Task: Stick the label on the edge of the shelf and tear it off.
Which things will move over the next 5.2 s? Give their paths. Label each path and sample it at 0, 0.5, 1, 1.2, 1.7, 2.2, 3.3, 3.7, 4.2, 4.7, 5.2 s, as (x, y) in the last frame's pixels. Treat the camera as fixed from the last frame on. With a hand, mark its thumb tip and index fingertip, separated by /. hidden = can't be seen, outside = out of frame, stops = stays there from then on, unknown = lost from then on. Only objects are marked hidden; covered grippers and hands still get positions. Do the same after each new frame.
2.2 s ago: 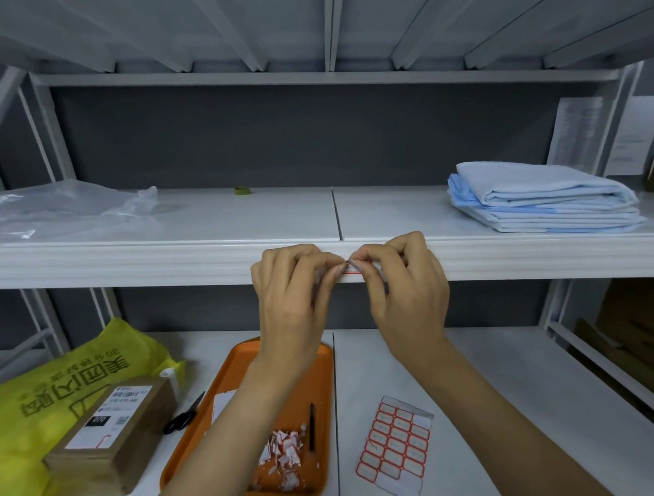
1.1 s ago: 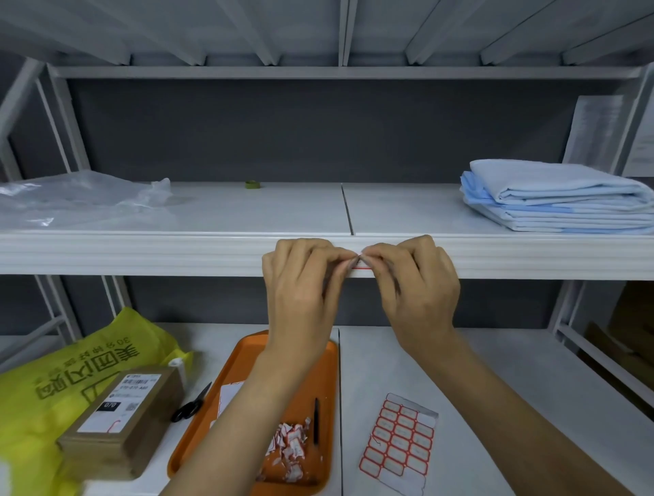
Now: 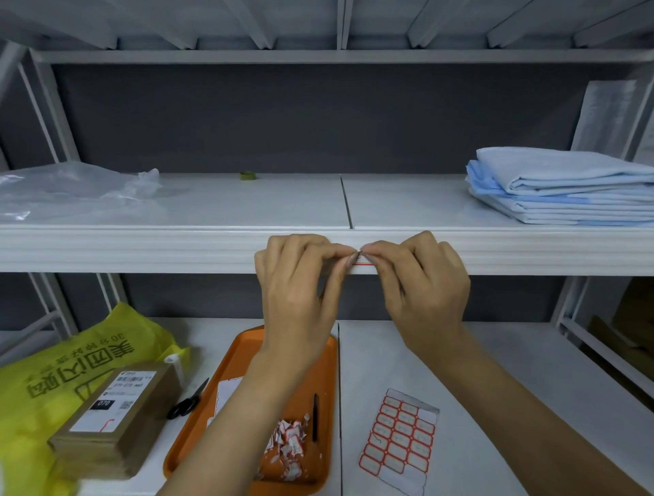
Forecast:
left hand: (347, 250)/(339, 245) (350, 255)/(342, 246) (349, 254)/(344, 247) (348, 255)/(344, 248) (347, 253)/(345, 248) (351, 256)/(343, 243) (358, 247)/(351, 243) (366, 252)/(354, 239) (364, 246)/(356, 243) (363, 252)/(359, 243) (360, 252)/(352, 241)
right hand: (374, 247)/(377, 239) (377, 248)/(385, 237) (377, 244)/(384, 237) (377, 242)/(387, 239) (373, 249)/(383, 236) (373, 243)/(381, 239) (393, 249)/(402, 235) (398, 250)/(399, 245) (396, 253)/(403, 242) (397, 251)/(397, 247) (392, 255)/(395, 250)

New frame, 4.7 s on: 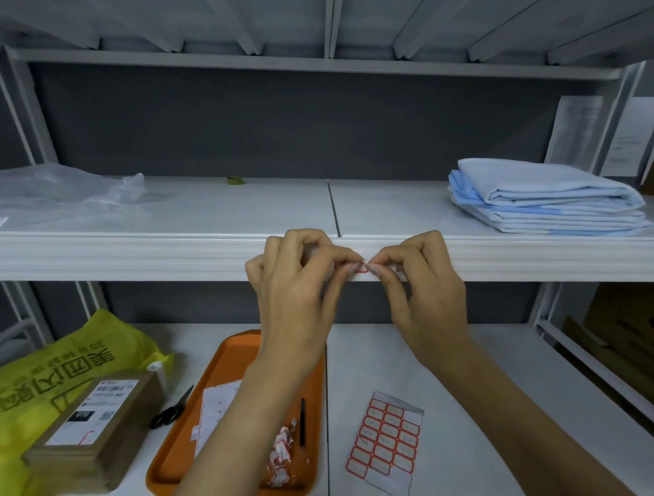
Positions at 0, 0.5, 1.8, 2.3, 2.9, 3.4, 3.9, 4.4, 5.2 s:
left hand: (351, 259)/(346, 250) (347, 259)/(340, 249) (360, 277)/(339, 264) (353, 269)/(342, 264) (349, 271)/(337, 263) (353, 275)/(335, 263) (353, 271)/(338, 264) (350, 275)/(340, 273) (348, 275)/(337, 275)
right hand: (383, 259)/(382, 254) (378, 262)/(381, 257) (367, 261)/(373, 260) (363, 261)/(371, 260) (364, 255)/(373, 261) (361, 256)/(372, 261) (359, 261)/(366, 265) (364, 257)/(374, 265) (355, 261)/(368, 265)

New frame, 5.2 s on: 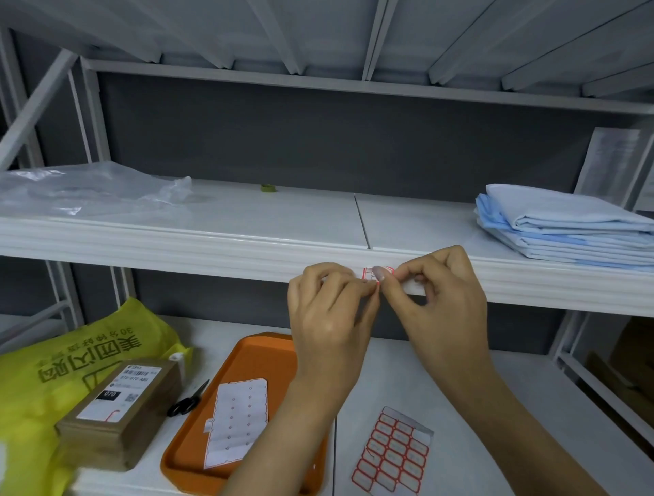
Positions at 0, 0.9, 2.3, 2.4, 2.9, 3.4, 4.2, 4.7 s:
worn red-bordered label: (375, 274) (376, 277) (372, 282) (370, 290) (341, 310) (344, 320) (297, 366) (296, 359)
left hand: (375, 285)/(364, 284) (377, 283)/(365, 280) (364, 288)/(352, 286) (362, 294)/(350, 293) (340, 317)/(338, 309) (341, 332)/(335, 322) (290, 369)/(293, 362) (292, 359)/(293, 353)
right hand: (383, 272)/(395, 277) (398, 261)/(398, 280) (377, 280)/(384, 289) (375, 286)/(383, 294) (385, 270)/(388, 313) (364, 294)/(358, 319) (305, 355)/(298, 356) (304, 360)/(298, 356)

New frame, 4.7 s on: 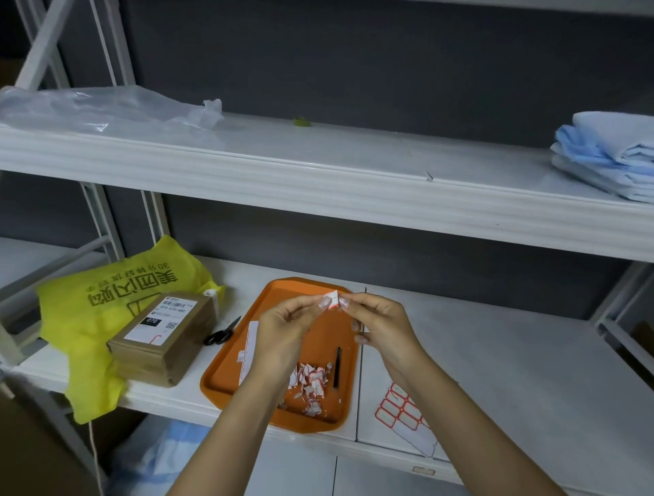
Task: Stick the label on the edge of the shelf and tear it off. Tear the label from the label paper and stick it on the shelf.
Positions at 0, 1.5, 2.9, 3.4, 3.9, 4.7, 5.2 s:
worn red-bordered label: (332, 300) (315, 375) hidden hidden hidden hidden hidden
sheet of red-bordered labels: (408, 414) (408, 414) (421, 412) (418, 410) (417, 409) (436, 414) (439, 429)
red-bordered label with handwritten number: (433, 378) (433, 378) (433, 378) (433, 378) (430, 378) (443, 381) (448, 377)
left hand: (328, 300)/(329, 293) (292, 346)/(280, 346) (405, 437)/(401, 409) (401, 441)/(401, 416) (402, 394)/(398, 371) (446, 383)/(431, 365) (438, 381)/(437, 383)
right hand: (340, 302)/(334, 297) (322, 369)/(318, 365) (430, 448)/(430, 424) (445, 405)/(445, 408) (434, 393)/(435, 394) (451, 381)/(440, 375) (448, 374)/(439, 375)

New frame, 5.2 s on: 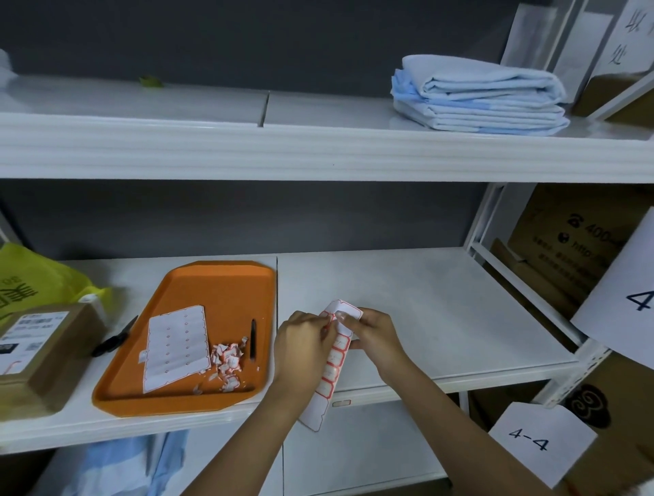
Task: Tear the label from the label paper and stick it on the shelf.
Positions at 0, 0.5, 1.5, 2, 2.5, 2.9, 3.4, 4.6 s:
red-bordered label with handwritten number: (334, 317) (334, 319) (298, 316) (296, 324) (315, 296) (301, 267) (312, 234) (325, 165)
left hand: (332, 323)/(333, 325) (336, 314)/(328, 317) (292, 310)/(294, 323) (290, 317)/(291, 328) (304, 294)/(296, 297) (309, 285)/(295, 274) (297, 234)/(274, 226) (308, 162)/(290, 182)
right hand: (340, 315)/(333, 318) (338, 314)/(334, 317) (358, 329)/(359, 336) (366, 333)/(379, 333) (320, 292)/(317, 303) (311, 274)/(306, 283) (319, 237)/(320, 240) (335, 156)/(343, 179)

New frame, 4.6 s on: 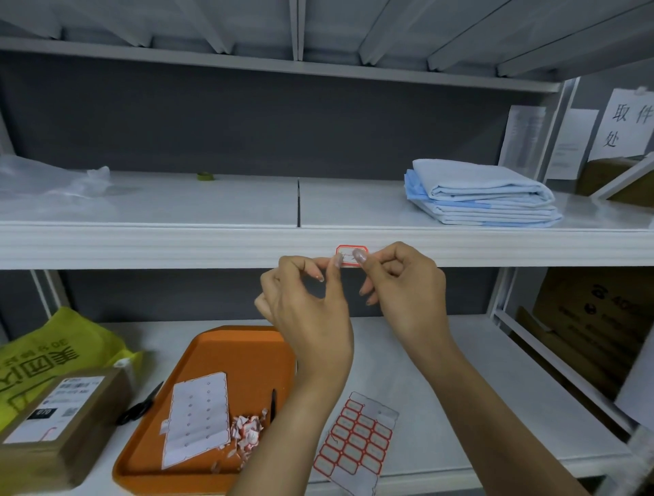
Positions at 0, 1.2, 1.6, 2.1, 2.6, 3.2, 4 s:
left hand: (337, 256)/(322, 272) (341, 239)/(321, 260) (322, 238)/(300, 260) (335, 236)/(311, 256) (327, 244)/(305, 264) (326, 251)/(304, 270) (332, 341)/(321, 355)
right hand: (360, 249)/(367, 267) (358, 238)/(385, 270) (375, 241)/(392, 269) (363, 239)/(377, 268) (358, 246)/(373, 275) (360, 254)/(376, 282) (360, 375)/(377, 383)

